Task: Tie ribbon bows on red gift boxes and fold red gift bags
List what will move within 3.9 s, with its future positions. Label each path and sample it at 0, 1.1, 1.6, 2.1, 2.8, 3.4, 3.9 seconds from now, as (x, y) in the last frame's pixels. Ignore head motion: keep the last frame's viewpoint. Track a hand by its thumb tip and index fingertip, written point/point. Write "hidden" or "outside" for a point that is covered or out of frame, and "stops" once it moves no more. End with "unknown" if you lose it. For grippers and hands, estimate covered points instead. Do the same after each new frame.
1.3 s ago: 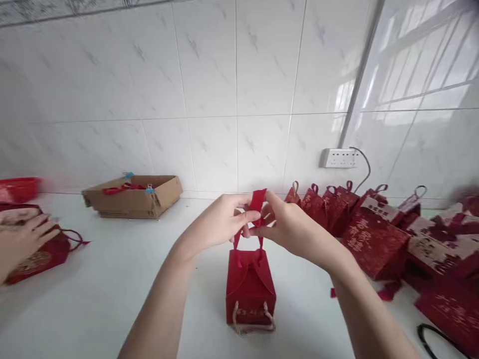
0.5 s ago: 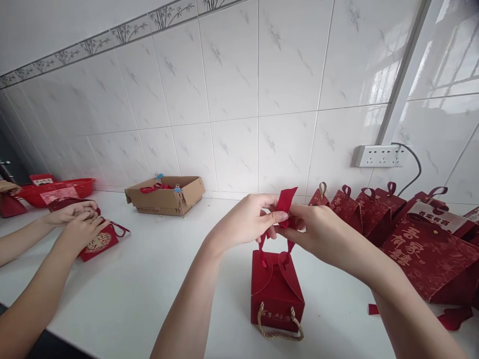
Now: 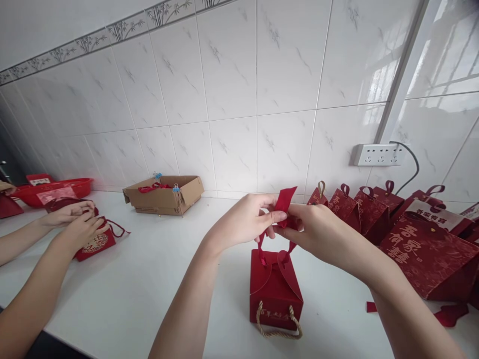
red satin ribbon: (281, 214) (275, 231) (272, 251) (273, 262) stops
left hand: (288, 215)/(290, 223) (263, 220)/(260, 228) (240, 245)/(225, 233) (232, 260)/(218, 256) (224, 245)/(216, 255) (215, 243)/(220, 250) (207, 241)/(213, 245)
right hand: (282, 227)/(279, 236) (298, 241)/(301, 251) (325, 245)/(332, 252) (350, 252)/(363, 260) (330, 280)/(341, 300) (350, 283)/(366, 296) (351, 277)/(369, 290)

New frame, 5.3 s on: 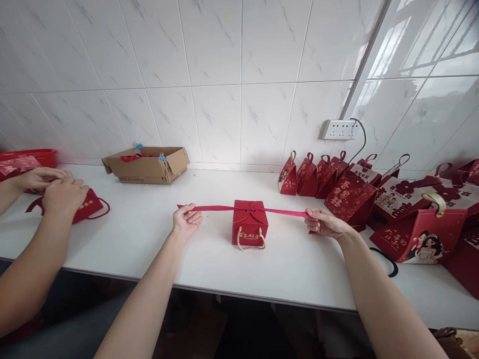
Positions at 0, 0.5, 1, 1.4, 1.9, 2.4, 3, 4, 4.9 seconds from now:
red gift box with gold rope handle: (249, 223) (249, 223) (249, 223) (249, 223) (249, 223) (249, 223) (249, 223) (265, 224) (264, 222)
red satin ribbon: (249, 209) (249, 211) (250, 211) (250, 211) (251, 210) (252, 210) (252, 208) (263, 213) (264, 214)
left hand: (194, 208)/(185, 215) (188, 199)/(193, 205) (189, 199)/(196, 201) (188, 199)/(195, 200) (188, 199)/(194, 200) (193, 200)/(194, 210) (229, 200)/(225, 206) (251, 213)/(243, 218) (249, 213)/(237, 217)
right hand: (307, 211)/(316, 219) (307, 212)/(316, 220) (305, 214)/(315, 221) (308, 215)/(317, 223) (309, 213)/(320, 222) (309, 216)/(320, 222) (278, 194)/(279, 200) (276, 209)/(289, 219) (284, 213)/(289, 219)

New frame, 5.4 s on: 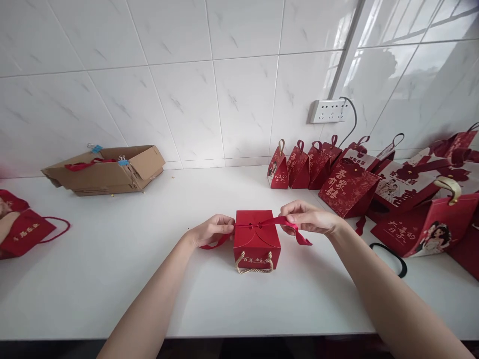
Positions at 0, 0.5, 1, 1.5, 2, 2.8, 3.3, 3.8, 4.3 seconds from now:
red satin ribbon: (257, 224) (257, 222) (251, 220) (248, 216) (253, 215) (253, 222) (251, 221) (249, 222) (254, 221)
left hand: (235, 229)/(230, 236) (231, 232)/(229, 237) (230, 236)/(232, 228) (235, 219)/(233, 230) (262, 202)/(260, 211) (252, 223)/(254, 224) (243, 213)/(242, 219) (239, 210)/(243, 209) (248, 208)/(255, 211)
right hand: (286, 221)/(289, 228) (262, 210)/(260, 218) (255, 218)/(249, 219) (254, 215)/(255, 213) (258, 217)/(257, 221) (257, 215)/(258, 220) (256, 216)/(251, 222) stops

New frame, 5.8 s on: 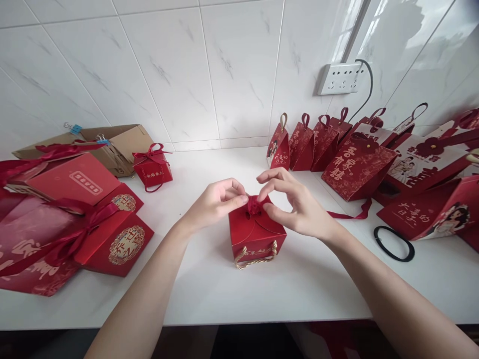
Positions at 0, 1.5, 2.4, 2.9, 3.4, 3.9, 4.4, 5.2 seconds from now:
red satin ribbon: (254, 206) (249, 210) (253, 212) (254, 212) (250, 214) (248, 214) (248, 218) (262, 213)
left hand: (251, 197)/(244, 201) (237, 214)/(231, 209) (229, 221)/(225, 211) (233, 221)/(229, 213) (233, 224)/(230, 215) (232, 226)/(229, 217) (234, 233)/(225, 223) (250, 215)/(245, 220)
right hand: (263, 205)/(259, 204) (267, 201)/(270, 213) (276, 207)/(280, 210) (272, 200)/(274, 196) (256, 213)/(254, 214) (255, 216)/(255, 217) (231, 217)/(239, 216) (276, 195)/(277, 212)

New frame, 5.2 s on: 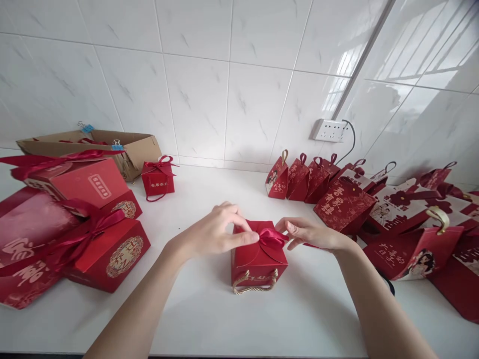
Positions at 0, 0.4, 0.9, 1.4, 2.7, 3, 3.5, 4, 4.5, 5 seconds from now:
left hand: (258, 237)/(251, 241) (256, 240)/(263, 235) (258, 240)/(261, 234) (258, 241)/(256, 235) stops
right hand: (281, 221)/(278, 237) (276, 216)/(281, 225) (281, 201)/(287, 217) (275, 232)/(284, 245) (272, 230)/(280, 234) (276, 228)/(270, 223) (267, 236)/(265, 231) (274, 240)/(267, 234) (273, 230)/(272, 230) (274, 239)/(271, 235)

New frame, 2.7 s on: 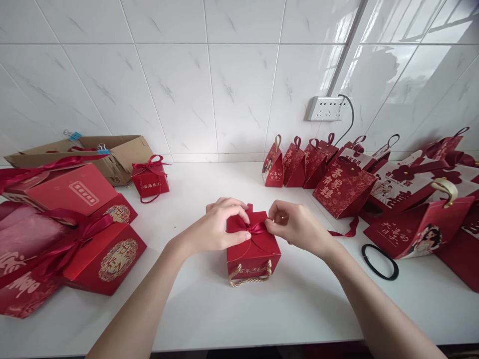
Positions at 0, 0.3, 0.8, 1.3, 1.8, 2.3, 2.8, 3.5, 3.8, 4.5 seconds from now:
left hand: (249, 234)/(247, 228) (249, 234)/(247, 228) (249, 234)/(247, 228) (250, 235)/(247, 228) (250, 234)/(247, 228) (250, 236)/(248, 229) (232, 216)/(211, 242) (234, 238)/(220, 258) (229, 236)/(215, 255) (231, 213)/(221, 220)
right hand: (265, 222)/(274, 225) (268, 220)/(263, 215) (259, 228)/(257, 224) (266, 232)/(259, 227) (262, 222)/(263, 222) (264, 231)/(262, 227) (264, 225)/(293, 244) (270, 231)/(284, 240) (270, 228)/(286, 235) (267, 209)/(269, 211)

